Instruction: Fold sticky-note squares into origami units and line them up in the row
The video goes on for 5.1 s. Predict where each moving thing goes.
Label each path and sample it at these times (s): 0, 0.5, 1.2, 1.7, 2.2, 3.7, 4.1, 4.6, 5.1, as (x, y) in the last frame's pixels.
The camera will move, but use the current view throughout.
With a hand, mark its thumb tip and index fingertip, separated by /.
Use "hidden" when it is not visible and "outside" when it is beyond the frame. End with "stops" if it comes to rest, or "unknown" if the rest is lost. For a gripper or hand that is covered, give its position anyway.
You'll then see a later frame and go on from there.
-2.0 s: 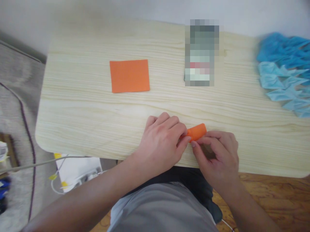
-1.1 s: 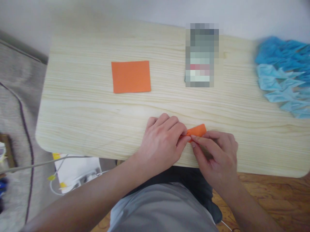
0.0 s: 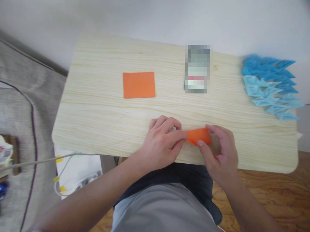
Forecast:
orange sticky note: (198, 137) (210, 149) (218, 163) (221, 163) (214, 167) (212, 156) (206, 145) (208, 150) (208, 164)
left hand: (182, 138)/(186, 141) (195, 150)/(192, 141) (201, 162)/(200, 162) (207, 163)/(202, 162) (203, 166)/(195, 169) (205, 158)/(198, 162) (200, 148)/(193, 155) (201, 161)/(193, 164) (203, 167)/(193, 172)
right hand: (200, 141)/(208, 126) (208, 148)/(207, 145) (217, 157)/(219, 154) (223, 158)/(227, 156) (216, 158)/(216, 156) (213, 150)/(208, 147) (204, 150)/(195, 146) (205, 152)/(199, 144) (213, 154)/(206, 156)

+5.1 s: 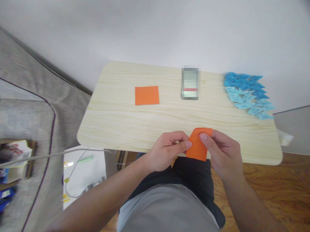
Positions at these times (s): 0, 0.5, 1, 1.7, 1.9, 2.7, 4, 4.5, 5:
orange sticky note: (199, 144) (196, 148) (195, 151) (200, 147) (199, 147) (195, 149) (186, 144) (187, 141) (191, 138)
left hand: (194, 143)/(189, 151) (193, 139)/(190, 140) (191, 138)/(191, 143) (196, 145)/(192, 150) (194, 143)/(192, 150) (189, 140)/(189, 139) (184, 129)/(182, 134) (184, 127)/(182, 133) (183, 123)/(182, 129)
right hand: (202, 136)/(198, 140) (196, 141)/(195, 147) (197, 144)/(194, 148) (201, 138)/(198, 142) (200, 136)/(194, 137) (197, 141)/(189, 143) (186, 152)/(187, 159) (184, 156)/(183, 160) (185, 151)/(180, 151)

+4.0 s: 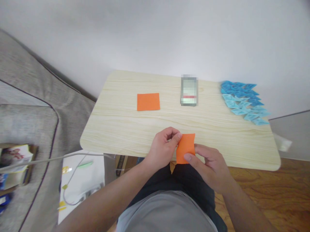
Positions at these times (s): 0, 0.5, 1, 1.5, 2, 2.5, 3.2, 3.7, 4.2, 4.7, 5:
orange sticky note: (186, 148) (186, 145) (190, 143) (191, 139) (190, 132) (188, 136) (186, 136) stops
left hand: (183, 134)/(182, 139) (184, 132)/(182, 138) (183, 129)/(182, 134) (180, 126)/(179, 132) (174, 139)/(177, 128) (178, 141)/(183, 141) (180, 143)/(182, 144) (181, 140)/(180, 141) (181, 139)/(179, 141) (177, 141)/(177, 139) (176, 144)/(177, 138)
right hand: (186, 157)/(187, 163) (184, 161)/(182, 165) (185, 155)/(180, 156) (188, 153)/(184, 155) (201, 136)/(202, 142) (197, 133)/(198, 135) (191, 144)/(190, 142) (189, 142)/(190, 141) stops

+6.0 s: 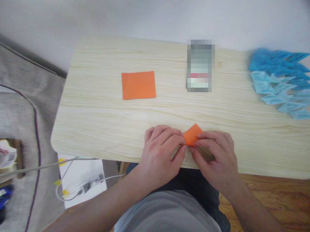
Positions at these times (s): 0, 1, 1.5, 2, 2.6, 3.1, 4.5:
orange sticky note: (192, 135) (200, 160) (202, 159) (197, 161) (197, 157) (195, 151) (197, 141)
left hand: (184, 146)/(186, 146) (197, 154)/(196, 154) (198, 156)/(198, 158) (197, 153)/(196, 152) (200, 148)/(196, 147) (199, 140)/(193, 139) (198, 135)/(193, 127)
right hand: (195, 148)/(196, 146) (206, 156)/(207, 150) (206, 157)/(204, 152) (205, 156)/(199, 151) (207, 154)/(200, 158) (206, 154)/(196, 164) (212, 152)/(215, 133)

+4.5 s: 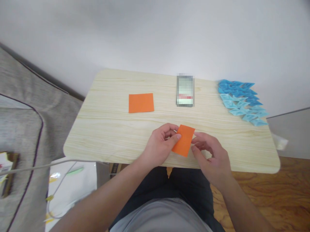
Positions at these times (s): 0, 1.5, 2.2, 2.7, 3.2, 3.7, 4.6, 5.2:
left hand: (183, 135)/(181, 131) (179, 141)/(178, 142) (177, 140)/(176, 142) (178, 139)/(175, 143) (178, 139)/(175, 143) (177, 139)/(174, 142) (171, 138)/(168, 140) (171, 143)/(176, 145)
right hand: (195, 148)/(194, 134) (188, 146)/(186, 144) (187, 149)/(185, 144) (186, 146)/(187, 147) (185, 146)/(187, 147) (185, 146)/(182, 141) (185, 147)/(181, 140) (194, 149)/(185, 140)

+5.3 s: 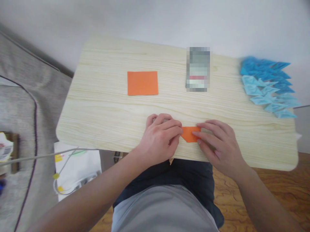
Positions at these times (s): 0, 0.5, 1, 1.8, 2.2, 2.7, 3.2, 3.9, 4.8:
orange sticky note: (190, 134) (189, 147) (188, 138) (186, 135) stops
left hand: (179, 134)/(183, 137) (184, 147)/(186, 146) (184, 141)/(188, 138) (183, 143)/(185, 143) (183, 142)/(185, 142) (185, 143)/(185, 142) (184, 144)/(185, 141) (181, 144)/(186, 141) (186, 141)/(184, 142)
right hand: (203, 142)/(194, 134) (197, 162)/(188, 157) (196, 148)/(193, 145) (192, 138)/(192, 139) (191, 138)/(190, 136) (194, 138)/(194, 136) stops

